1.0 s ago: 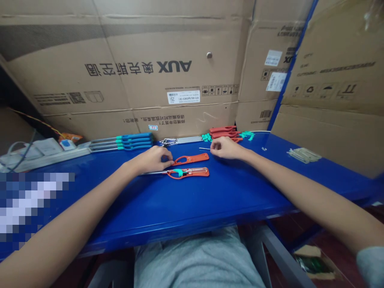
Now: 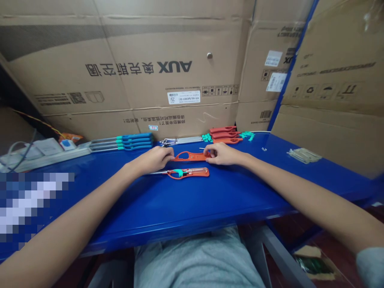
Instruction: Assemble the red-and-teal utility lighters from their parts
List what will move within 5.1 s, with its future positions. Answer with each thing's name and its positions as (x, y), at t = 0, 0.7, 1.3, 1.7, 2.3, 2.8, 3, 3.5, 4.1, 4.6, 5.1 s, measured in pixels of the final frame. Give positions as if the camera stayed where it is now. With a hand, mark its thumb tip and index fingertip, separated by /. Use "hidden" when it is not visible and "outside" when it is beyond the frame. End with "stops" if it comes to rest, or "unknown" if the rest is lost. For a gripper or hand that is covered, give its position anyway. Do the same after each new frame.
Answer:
red lighter casing half: (191, 157) (197, 153) (198, 152) (197, 150) (195, 154) (195, 154) (194, 155) stops
left hand: (172, 157)/(171, 162) (177, 152)/(177, 156) (184, 156)/(180, 156) (185, 155)/(177, 158) (181, 151)/(172, 155) (182, 156)/(178, 165) (181, 155)/(176, 165) (182, 156)/(175, 165) (183, 155)/(175, 166) (185, 156)/(178, 166) (185, 151)/(181, 160)
right hand: (208, 160)/(205, 157) (201, 160)/(197, 150) (206, 158)/(193, 147) (205, 156)/(195, 146) (202, 159)/(190, 153) (200, 159)/(189, 153) (201, 159)/(186, 149) (198, 160)/(192, 158) (196, 166)/(194, 160) (198, 167)/(186, 156) (195, 168)/(202, 166)

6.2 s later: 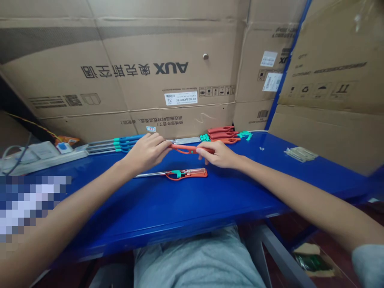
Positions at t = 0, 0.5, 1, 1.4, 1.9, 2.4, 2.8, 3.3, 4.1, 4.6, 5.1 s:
red lighter casing half: (192, 149) (189, 159) (187, 169) (187, 171) (186, 172) (186, 172) (186, 172) (186, 173) (187, 169) (183, 161) (183, 158)
red-and-teal lighter body with metal nozzle: (181, 174) (181, 174) (181, 174) (181, 174) (179, 175) (179, 176) (179, 176) (179, 176) (180, 171) (176, 163) (176, 160)
left hand: (172, 151)/(172, 149) (169, 161)/(172, 162) (168, 170)/(167, 169) (167, 173)/(166, 174) (166, 175)/(166, 175) (166, 175)/(165, 176) (166, 175)/(166, 175) (166, 175)/(164, 178) (171, 168)/(172, 171) (166, 162)/(166, 162) (166, 159)/(166, 160)
right hand: (197, 151)/(195, 156) (196, 165)/(195, 157) (195, 173)/(191, 166) (194, 175)/(191, 170) (193, 177)/(190, 171) (193, 177)/(190, 171) (194, 177)/(191, 173) (192, 178)/(195, 174) (192, 176)/(189, 163) (194, 168)/(193, 164) (194, 164)/(191, 158)

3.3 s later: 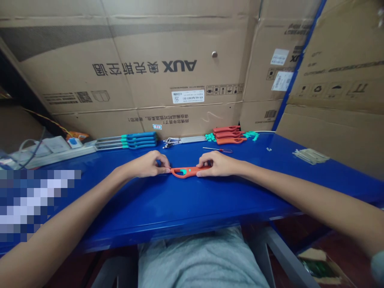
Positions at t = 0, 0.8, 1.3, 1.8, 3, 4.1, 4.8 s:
red lighter casing half: (191, 170) (192, 166) (189, 158) (189, 155) (193, 161) stops
red-and-teal lighter body with metal nozzle: (185, 173) (186, 169) (182, 160) (182, 157) (187, 161) stops
left hand: (172, 172)/(169, 175) (177, 165)/(177, 168) (172, 159)/(171, 158) (172, 156)/(172, 157) (178, 157)/(183, 160) stops
right hand: (197, 176)/(200, 172) (197, 173)/(194, 161) (199, 166)/(198, 161) (199, 162)/(196, 156) (204, 172)/(190, 165) stops

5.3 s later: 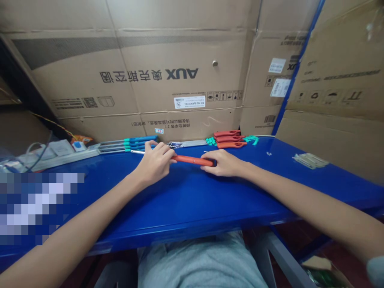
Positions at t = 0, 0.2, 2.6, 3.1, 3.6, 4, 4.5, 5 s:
red lighter casing half: (192, 159) (191, 159) (190, 170) (191, 170) (191, 170) (194, 169) stops
red-and-teal lighter body with metal nozzle: (185, 159) (184, 159) (184, 172) (184, 171) (185, 172) (189, 171) stops
left hand: (174, 156)/(173, 159) (171, 156)/(172, 157) (177, 175)/(182, 175) (177, 174)/(182, 174) (180, 175)/(182, 174) (202, 178)/(199, 169) (206, 175)/(200, 172) (206, 175)/(201, 172)

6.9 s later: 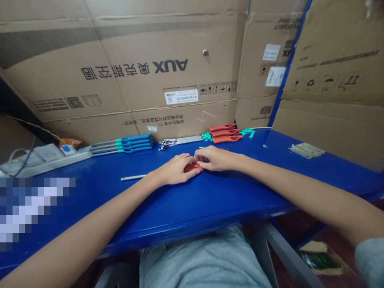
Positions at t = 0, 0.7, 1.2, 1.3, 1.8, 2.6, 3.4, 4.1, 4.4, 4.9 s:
small screwdriver with translucent purple handle: hidden hidden hidden hidden hidden (212, 148) (212, 150) (202, 141) stops
right hand: (199, 164)/(196, 164) (203, 167)/(204, 168) (202, 166)/(204, 167) (202, 166)/(204, 167) (200, 165)/(202, 165) (218, 156)/(213, 151) (212, 151)/(207, 158) (195, 142)/(201, 142) stops

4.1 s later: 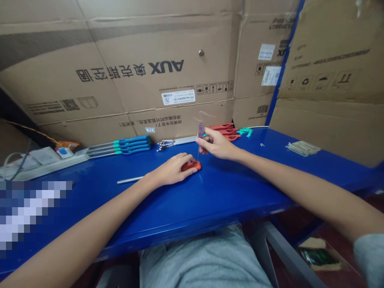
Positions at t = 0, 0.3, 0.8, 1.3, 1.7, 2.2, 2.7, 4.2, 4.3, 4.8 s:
right hand: (193, 142)/(199, 142) (194, 144)/(198, 144) (194, 144)/(198, 144) (193, 146)/(198, 145) (194, 152)/(194, 151) (192, 153)/(197, 152) (194, 154)/(195, 153) (192, 156)/(199, 154) (192, 156)/(199, 155) (193, 157)/(195, 157)

